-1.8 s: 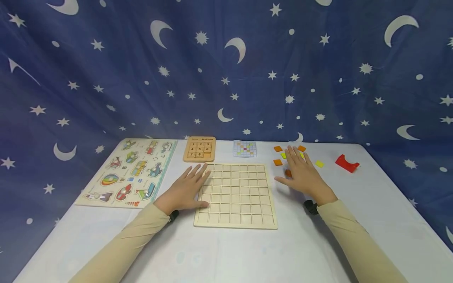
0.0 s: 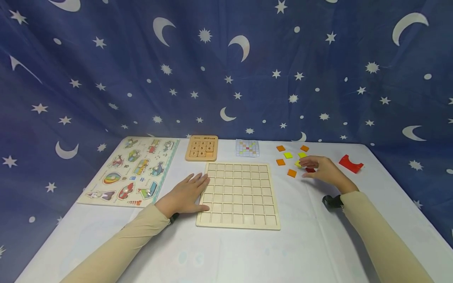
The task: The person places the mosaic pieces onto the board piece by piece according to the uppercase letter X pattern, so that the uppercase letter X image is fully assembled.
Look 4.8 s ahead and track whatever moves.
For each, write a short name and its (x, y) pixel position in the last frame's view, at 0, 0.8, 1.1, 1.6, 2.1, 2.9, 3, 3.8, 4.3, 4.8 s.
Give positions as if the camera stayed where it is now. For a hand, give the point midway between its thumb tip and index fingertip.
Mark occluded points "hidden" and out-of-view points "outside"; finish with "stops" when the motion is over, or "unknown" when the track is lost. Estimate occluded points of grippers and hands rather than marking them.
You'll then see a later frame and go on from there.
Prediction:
orange square mosaic tile: (292, 173) (292, 173) (292, 172) (290, 173) (290, 174) (290, 173) (290, 173) (283, 167) (261, 166) (237, 168)
right hand: (299, 169) (292, 172) (292, 172) (289, 172) (291, 174) (291, 174) (291, 175) (284, 168) (261, 168) (238, 171)

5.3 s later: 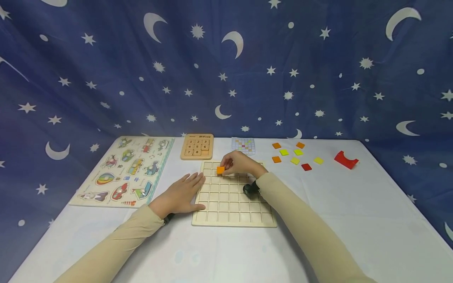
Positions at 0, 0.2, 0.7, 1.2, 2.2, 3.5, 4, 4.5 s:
right hand: (222, 172) (219, 172) (216, 173) (217, 173) (218, 170) (271, 154) (275, 157) (274, 161)

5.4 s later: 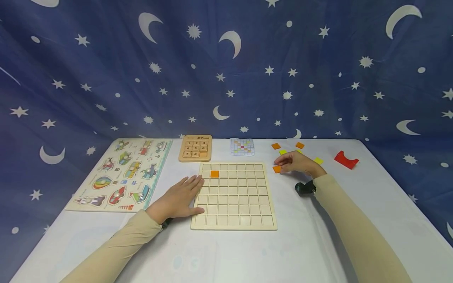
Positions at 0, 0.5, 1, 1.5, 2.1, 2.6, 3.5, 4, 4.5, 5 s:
orange square mosaic tile: (277, 169) (277, 169) (277, 169) (277, 168) (260, 164) (238, 168) (225, 178) (224, 180) stops
right hand: (276, 167) (277, 169) (278, 170) (277, 169) (259, 166) (238, 171) (224, 179) (224, 182) (224, 183) (226, 179)

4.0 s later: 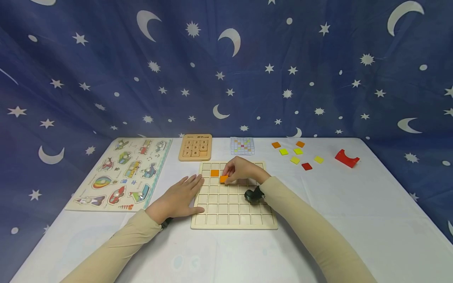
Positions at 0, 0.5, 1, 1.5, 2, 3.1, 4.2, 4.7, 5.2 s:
right hand: (224, 181) (224, 182) (226, 179) (225, 179) (226, 180) (247, 174) (300, 161) (304, 160) (305, 162)

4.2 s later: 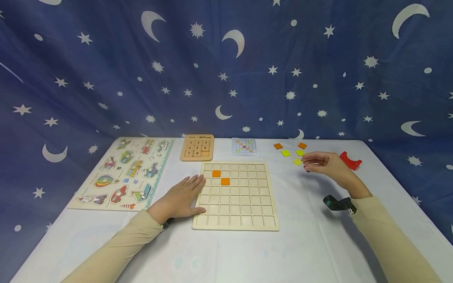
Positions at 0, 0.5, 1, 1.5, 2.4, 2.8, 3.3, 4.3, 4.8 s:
red square mosaic tile: hidden (308, 168) (308, 168) (308, 170) (308, 172) (309, 173) (310, 171) (288, 168) (270, 168)
right hand: (302, 163) (307, 162) (308, 164) (307, 168) (307, 172) (307, 173) (307, 173) (288, 171) (270, 171)

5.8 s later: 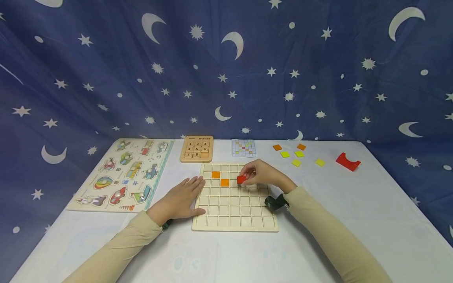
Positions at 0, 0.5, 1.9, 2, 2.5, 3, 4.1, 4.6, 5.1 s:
red square mosaic tile: (241, 179) (236, 183) (234, 191) stops
right hand: (242, 181) (236, 186) (235, 192) (236, 191) (236, 191) (239, 187) (291, 170) (304, 162) (299, 160)

